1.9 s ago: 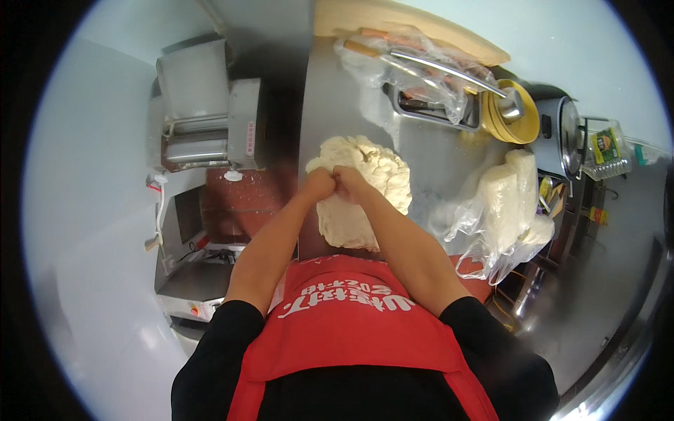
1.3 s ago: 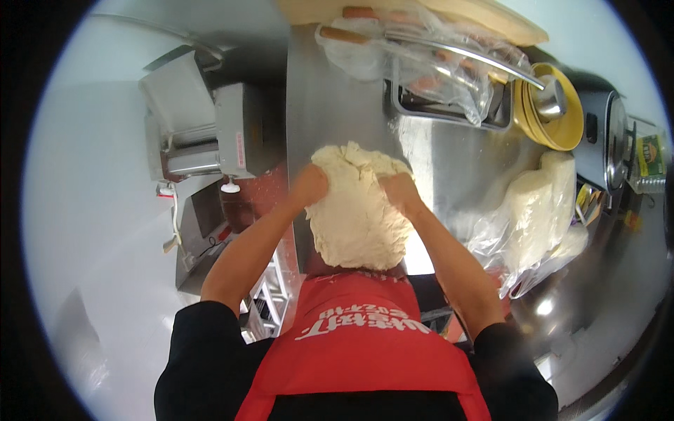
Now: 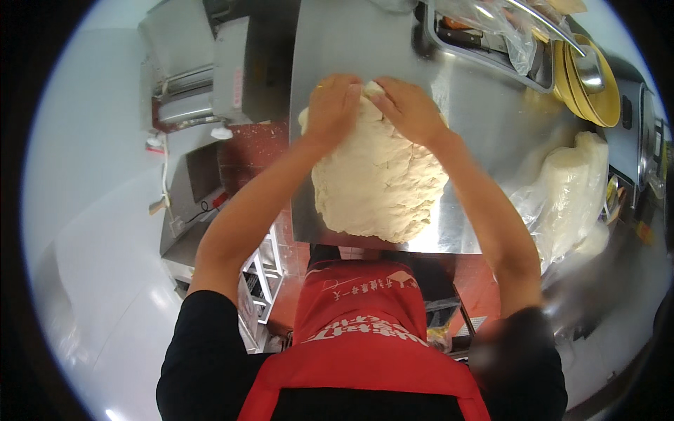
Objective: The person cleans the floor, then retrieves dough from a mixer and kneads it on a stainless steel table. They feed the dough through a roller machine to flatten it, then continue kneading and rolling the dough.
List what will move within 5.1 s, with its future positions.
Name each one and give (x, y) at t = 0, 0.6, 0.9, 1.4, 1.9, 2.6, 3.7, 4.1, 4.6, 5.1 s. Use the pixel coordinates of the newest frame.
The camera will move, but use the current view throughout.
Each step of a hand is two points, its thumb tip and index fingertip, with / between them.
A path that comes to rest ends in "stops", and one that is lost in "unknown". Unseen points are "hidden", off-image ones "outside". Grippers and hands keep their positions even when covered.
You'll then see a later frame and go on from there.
large mass of pale dough: (377, 168) (380, 133) (377, 145) (381, 160) (427, 164) (386, 135) (374, 136) (354, 133) (348, 127) (384, 138)
left hand: (352, 88)/(355, 81) (313, 95)/(328, 76) (330, 92)/(350, 76) (298, 106)/(306, 83) (354, 149)/(352, 115) (312, 90)/(320, 65) (302, 156)/(305, 146) (283, 120)/(292, 117) (283, 125)/(291, 125) (298, 208)/(304, 210)
right hand: (384, 95)/(389, 92) (454, 133)/(427, 98) (449, 122)/(428, 100) (432, 116)/(422, 99) (492, 174)/(480, 139) (454, 161)/(455, 127) (404, 97)/(422, 75) (365, 84)/(382, 62) (364, 83)/(385, 66) (416, 57)/(424, 56)

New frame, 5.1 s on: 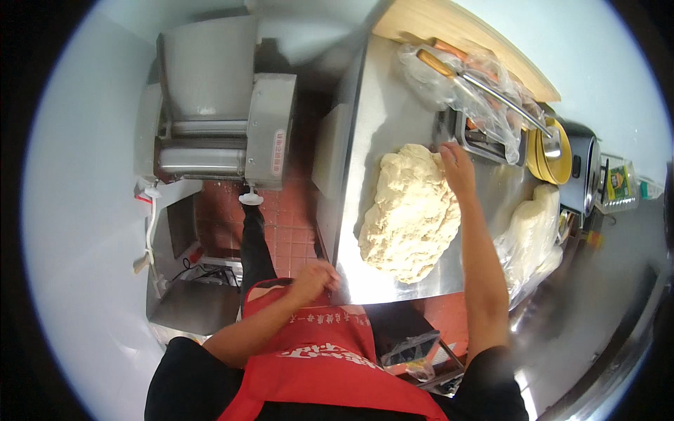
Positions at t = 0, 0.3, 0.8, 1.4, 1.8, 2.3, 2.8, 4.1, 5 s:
large mass of pale dough: (411, 214) (405, 210) (382, 227) (374, 237) (301, 134) (244, 77) (258, 89) (232, 190) (215, 246)
left hand: (331, 274)/(335, 275) (386, 266)/(383, 254) (347, 238)/(336, 216) (329, 240)/(325, 215) (229, 173)/(228, 156) (219, 185)/(221, 180) (226, 158)/(233, 157) (216, 241)/(218, 240) (207, 320)/(208, 311)
right hand: (443, 151)/(444, 147) (437, 157)/(432, 164) (441, 227)/(433, 225) (413, 253)/(416, 232) (286, 134)/(299, 88) (212, 55)/(214, 34) (228, 70)/(228, 53) (269, 249)/(267, 244) (293, 231)/(294, 233)

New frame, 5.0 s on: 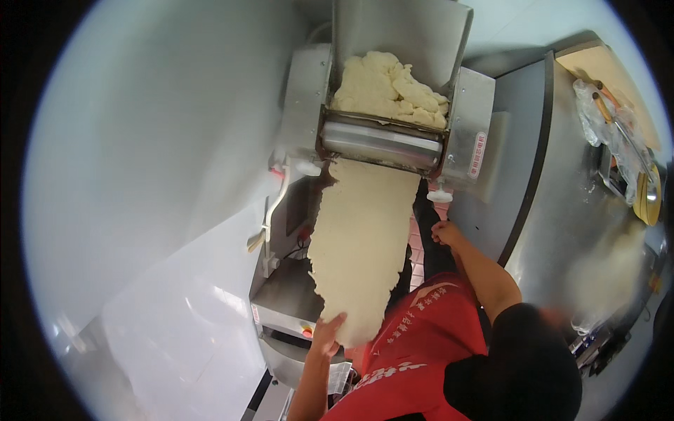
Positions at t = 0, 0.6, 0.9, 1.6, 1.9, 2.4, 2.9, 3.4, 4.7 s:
large mass of pale dough: (363, 237) (355, 264) (350, 267) (362, 292) (361, 295) (556, 289) (571, 239) stops
flat piece of pale dough: hidden hidden hidden hidden (371, 93) (371, 93) (371, 93) (371, 93) (377, 164)
left hand: (345, 315)/(343, 304) (307, 395)/(302, 388) (310, 396)/(304, 389) (327, 380)/(312, 370) (328, 366)/(326, 359) (541, 369)/(536, 352) (494, 292)/(495, 293) (412, 177)/(408, 173) (359, 271)/(354, 260)
right hand: (433, 229)/(432, 231) (407, 190)/(404, 191) (394, 201)/(391, 203) (381, 255)/(378, 258) (405, 290)/(399, 296) (595, 334)/(596, 327) (507, 301)/(503, 296) (450, 284)/(443, 279) (391, 174)/(399, 164)

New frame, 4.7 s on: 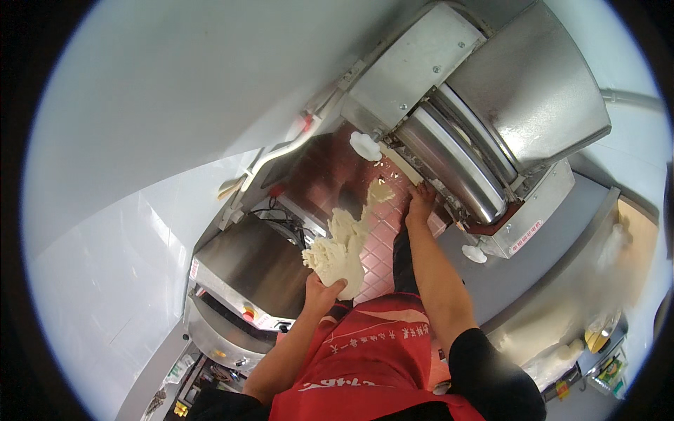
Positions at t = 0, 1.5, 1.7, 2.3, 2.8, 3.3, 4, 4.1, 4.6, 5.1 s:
flat piece of pale dough: (402, 166) (382, 171) (382, 171) (382, 171) (382, 171) (388, 166) (384, 165) (385, 174) (395, 295) (538, 294)
left hand: (344, 281)/(341, 265) (420, 326)/(419, 318) (357, 291)/(356, 289) (363, 233)/(344, 224) (363, 213)/(359, 207) (390, 161)/(384, 157) (392, 180)/(387, 177) (387, 196)/(383, 190) (397, 330)/(407, 323) outside
right hand: (412, 185)/(425, 179) (478, 364)/(472, 363) (448, 350)/(445, 347) (475, 334)/(480, 327) (478, 335)/(482, 326) (477, 340)/(481, 332) (473, 338)/(477, 328) (472, 335)/(475, 328) (404, 343)/(429, 304) (547, 327)/(592, 290)

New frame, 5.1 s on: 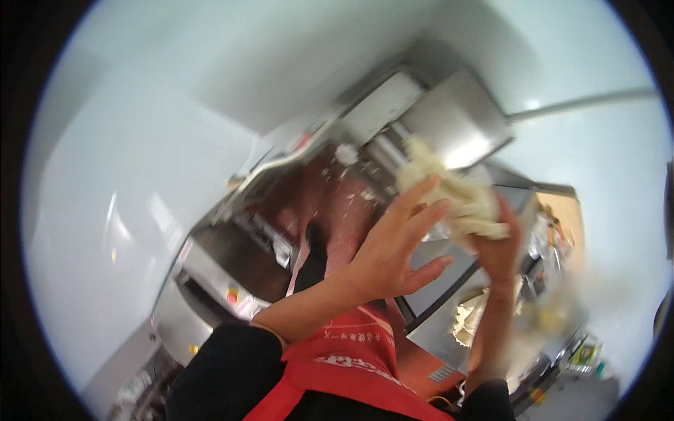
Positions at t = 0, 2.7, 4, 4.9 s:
flat piece of pale dough: (451, 200) (485, 172) (418, 143) (362, 195)
left hand: (445, 254)/(443, 200) (364, 196)/(364, 196) (369, 193)/(372, 189) (364, 200)/(358, 190)
right hand: (467, 226)/(485, 195) (527, 182)/(533, 171) (428, 139)/(429, 130) (362, 268)/(359, 262)

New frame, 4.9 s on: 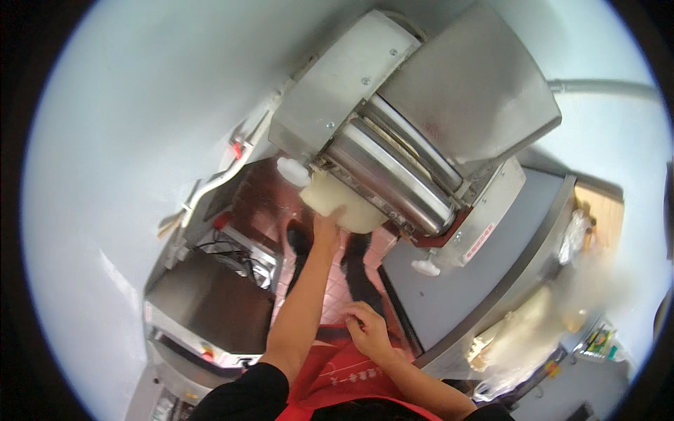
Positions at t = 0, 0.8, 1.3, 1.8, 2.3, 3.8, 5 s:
flat piece of pale dough: (342, 202) (301, 311) (378, 282) (350, 293) (389, 301) (449, 137) (327, 282)
left hand: (345, 209)/(335, 194) (304, 357)/(293, 319) (318, 286)/(330, 271) (354, 273)/(363, 254) (387, 298)/(395, 278) (370, 182)/(375, 179) (277, 349)/(264, 316)
right hand: (349, 318)/(344, 312) (333, 284)/(320, 286) (415, 408)/(423, 398) (434, 369)/(442, 335) (433, 327)/(418, 280) (457, 119)/(462, 105) (359, 305)/(343, 297)

